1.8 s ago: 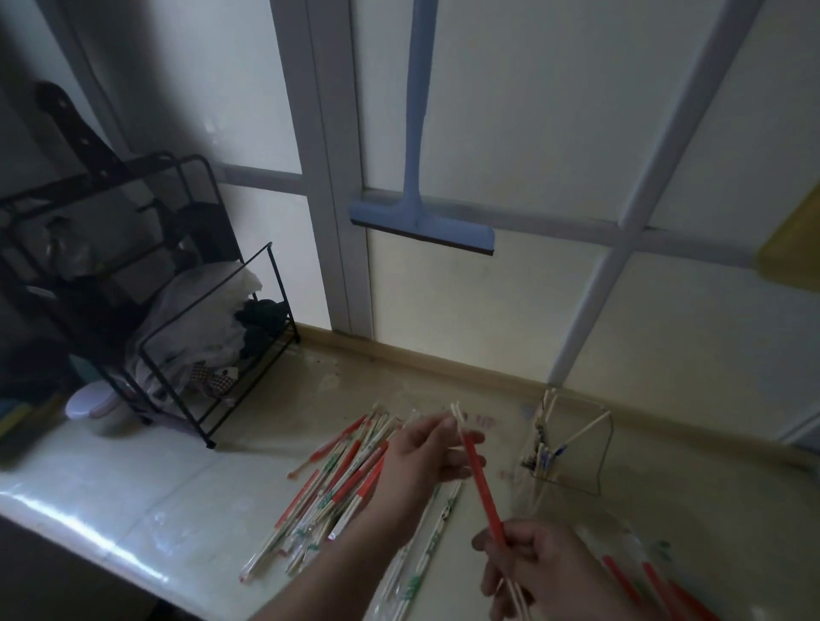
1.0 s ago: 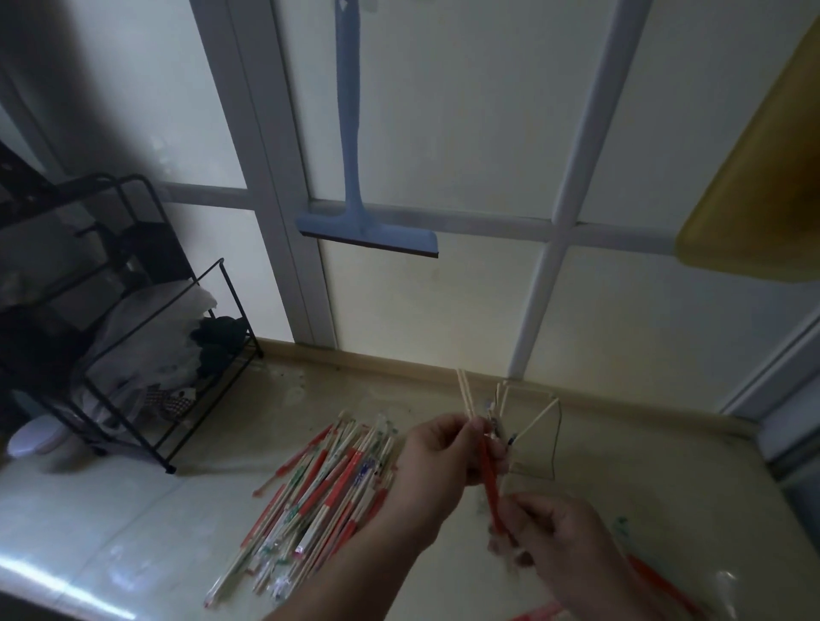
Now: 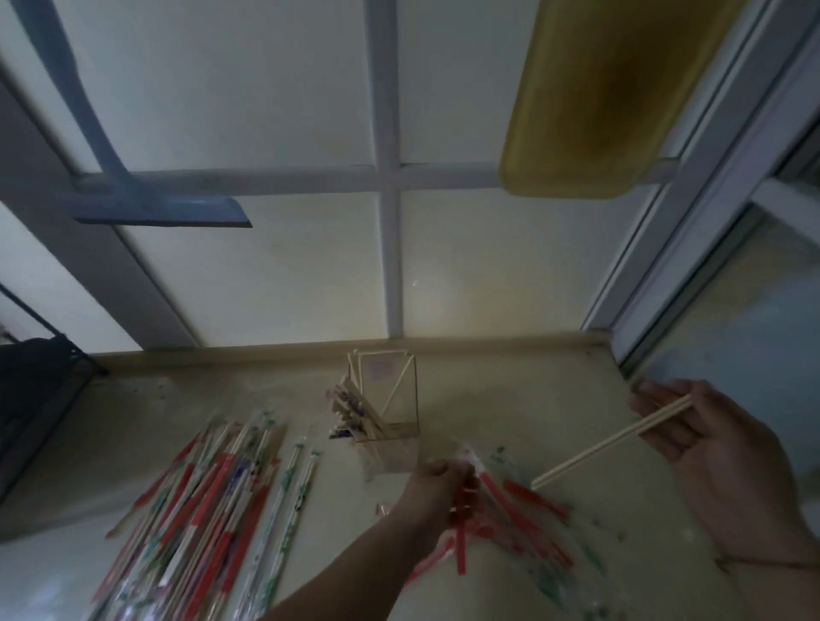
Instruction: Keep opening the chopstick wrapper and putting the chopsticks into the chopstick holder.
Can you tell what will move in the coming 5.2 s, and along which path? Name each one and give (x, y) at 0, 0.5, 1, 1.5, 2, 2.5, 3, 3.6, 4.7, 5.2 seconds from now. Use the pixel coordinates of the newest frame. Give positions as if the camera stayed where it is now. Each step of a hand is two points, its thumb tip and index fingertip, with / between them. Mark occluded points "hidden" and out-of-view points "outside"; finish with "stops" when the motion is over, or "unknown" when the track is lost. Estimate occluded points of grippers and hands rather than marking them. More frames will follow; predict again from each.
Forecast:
pair of wooden chopsticks: (615, 440) (598, 440) (527, 375) (371, 412) hidden hidden hidden hidden hidden hidden
pair of wooden chopsticks: (272, 519) (272, 519) (272, 519) (272, 519) (272, 519) (281, 497) (293, 484) (293, 500) (364, 477) (419, 482)
clear green-printed chopstick wrapper: (272, 519) (272, 519) (272, 519) (272, 519) (272, 519) (281, 497) (293, 484) (293, 500) (364, 477) (419, 482)
left hand: (467, 469)/(475, 477) (471, 487)/(466, 447) (420, 513)/(413, 488) (351, 434)/(344, 436) (319, 483)/(314, 476) (261, 525)/(252, 506) (286, 490)/(262, 513) (222, 425)/(240, 424) (250, 421)/(288, 436) (335, 518)/(366, 544)
right hand: (694, 379)/(672, 389) (668, 382)/(647, 387) (600, 329)/(584, 336) (384, 400)/(378, 395) (387, 429)/(381, 415) (394, 456)/(386, 469) (279, 537)/(288, 545) (300, 542)/(290, 576) (419, 542)/(416, 562) (500, 455)/(495, 468)

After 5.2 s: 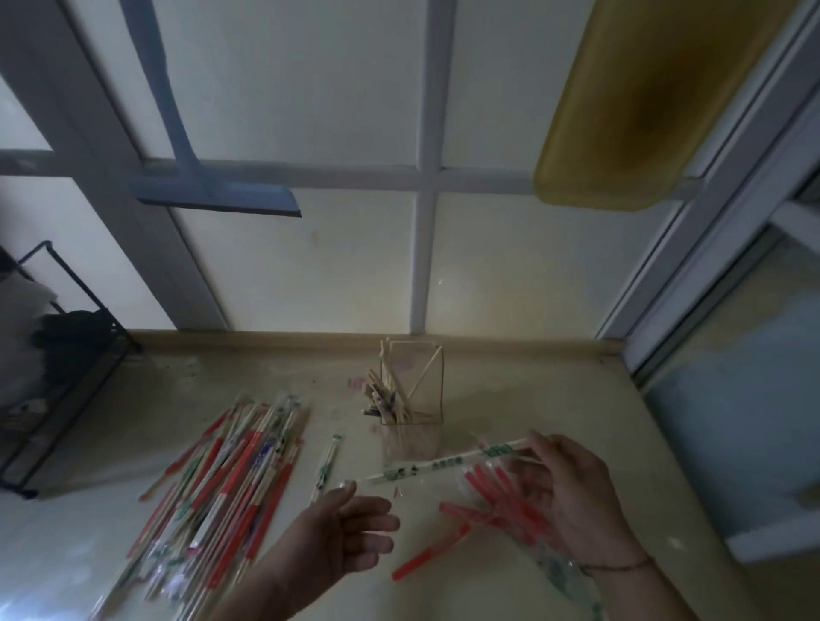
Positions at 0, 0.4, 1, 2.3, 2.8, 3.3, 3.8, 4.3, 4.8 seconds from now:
pair of wooden chopsticks: (442, 464) (457, 470) (462, 485) (558, 406) (482, 387) (457, 391) (464, 370) (416, 387) (419, 408)
clear green-printed chopstick wrapper: (442, 464) (448, 488) (449, 514) (546, 474) hidden hidden hidden hidden hidden
left hand: (365, 490)/(391, 517) (409, 515)/(410, 524) (446, 523)/(448, 545) (481, 457)/(492, 443) (412, 435)/(441, 422) (388, 456)/(410, 454) (390, 457)/(404, 460) (360, 434)/(371, 438) (316, 488)/(306, 491)
right hand: (525, 439)/(518, 453) (504, 419)/(500, 431) (483, 442)/(476, 451) (635, 363)/(621, 371) (547, 326)/(536, 334) (498, 351)/(507, 327) (504, 332)/(521, 302) (422, 382)/(423, 356) (423, 420)/(438, 391)

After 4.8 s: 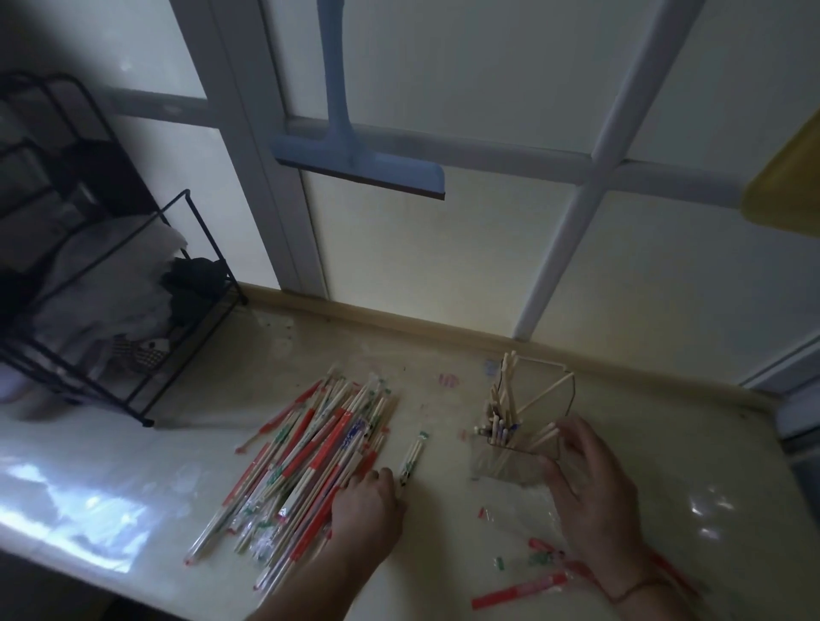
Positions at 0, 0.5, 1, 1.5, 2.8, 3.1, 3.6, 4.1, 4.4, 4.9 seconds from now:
pair of wooden chopsticks: (538, 439) (566, 455) stops
pair of wooden chopsticks: (409, 467) (411, 505) (445, 525) (484, 549) (568, 603) outside (811, 531) outside outside (807, 509)
clear green-printed chopstick wrapper: (409, 467) (412, 504) (445, 520) (482, 541) outside outside outside (593, 601) (696, 509) (639, 506)
left hand: (403, 488)/(391, 487) (397, 485)/(411, 505) (408, 392)/(440, 397) (474, 429)/(492, 462) (593, 525)/(623, 557) (642, 544)/(649, 566) (661, 550)/(674, 600) (693, 518)/(714, 564) (663, 543)/(673, 580) (592, 563)/outside
right hand: (541, 455)/(562, 424) (442, 572)/(448, 553) (474, 604)/outside (532, 607)/(514, 620) (678, 528)/(625, 471) (672, 521)/(630, 506) outside/(745, 450) (688, 494)/(695, 533) (760, 440)/(767, 456) (723, 414)/(717, 444)

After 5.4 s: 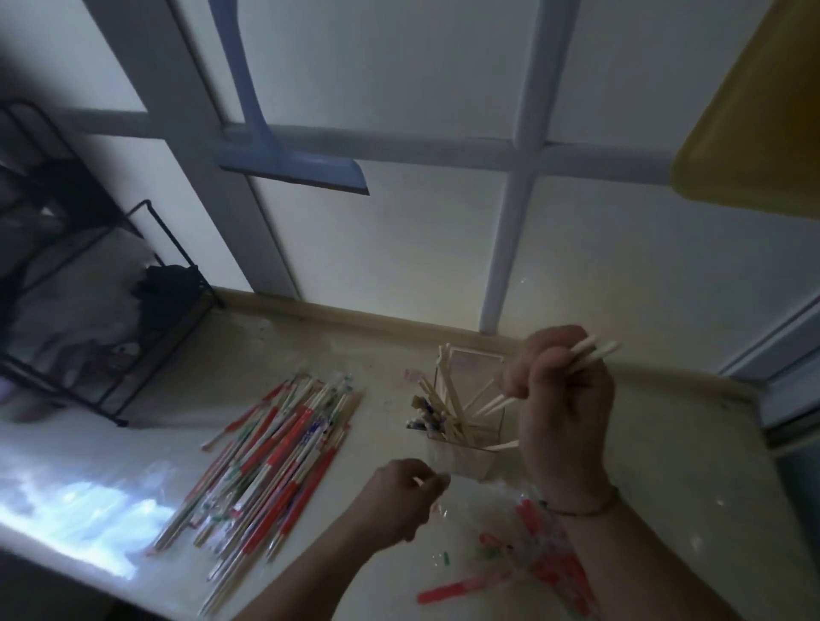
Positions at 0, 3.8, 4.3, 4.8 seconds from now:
bunch of unwrapped chopsticks: (442, 410) hidden hidden (452, 392)
left hand: (445, 470)/(435, 493) (462, 442)/(442, 364) unknown

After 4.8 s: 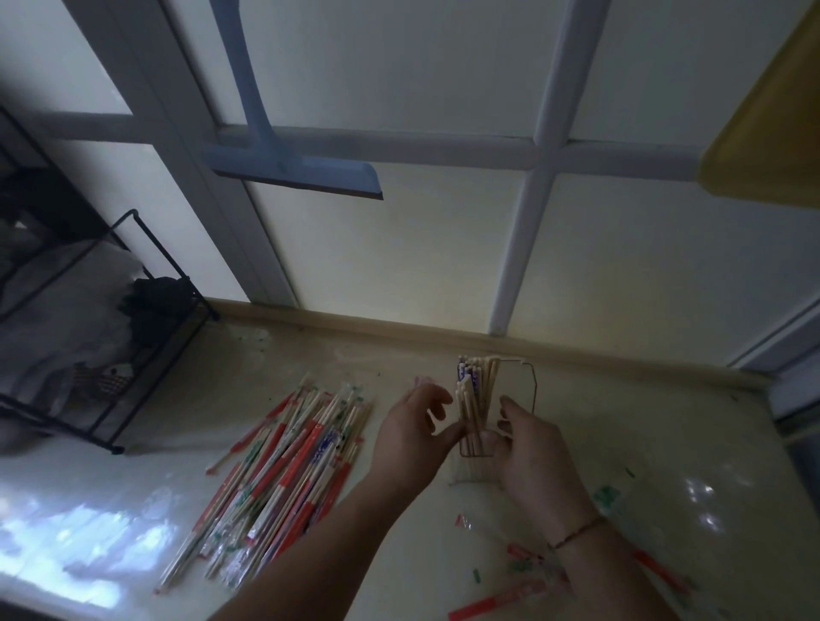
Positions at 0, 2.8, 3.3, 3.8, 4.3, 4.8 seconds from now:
pair of wooden chopsticks: hidden (492, 549) (460, 521) (467, 538) (494, 560) (646, 615)
red chopstick wrapper: hidden (494, 563) (461, 540) (457, 540) (401, 472) (425, 555)
left hand: (473, 424)/(455, 400) (460, 454)/(474, 450) (419, 423)/(428, 425) (428, 451)/(435, 450) (362, 424)/(365, 423) (396, 497)/(396, 522)
right hand: (391, 332)/(412, 300) outside (497, 612)/outside (485, 579)/(467, 595) outside outside

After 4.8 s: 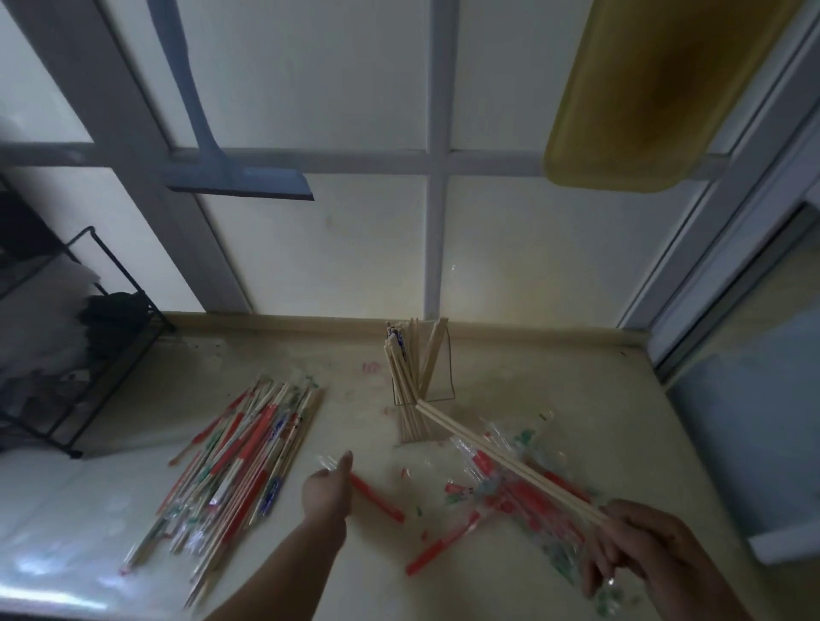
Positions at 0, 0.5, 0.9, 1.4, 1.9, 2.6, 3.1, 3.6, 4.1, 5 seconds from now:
pair of wooden chopsticks: (515, 466) (480, 460) (444, 385) (416, 356) hidden hidden hidden hidden hidden hidden
red chopstick wrapper: (372, 495) (353, 484) stops
chopsticks in clear green-printed wrapper: hidden hidden hidden hidden (278, 416) (278, 416) (279, 433) (312, 453) (321, 393) (300, 416)
left hand: (345, 455)/(347, 478) (460, 454)/(469, 450) (446, 391)/(455, 388) (364, 390)/(373, 378) (342, 405)/(346, 398) (281, 455)/(285, 415) (287, 470)/(284, 472) (316, 456)/(311, 449) (307, 323)/(325, 313) (290, 322)/(315, 329)
right hand: (587, 513)/(614, 559) (507, 445)/(537, 483) (461, 353)/(455, 370) (412, 327)/(413, 338) (434, 375)/(429, 370) (329, 436)/(325, 425) (348, 468)/(341, 447) (371, 478)/(367, 432) (386, 471)/(386, 493) (337, 455)/(332, 489)

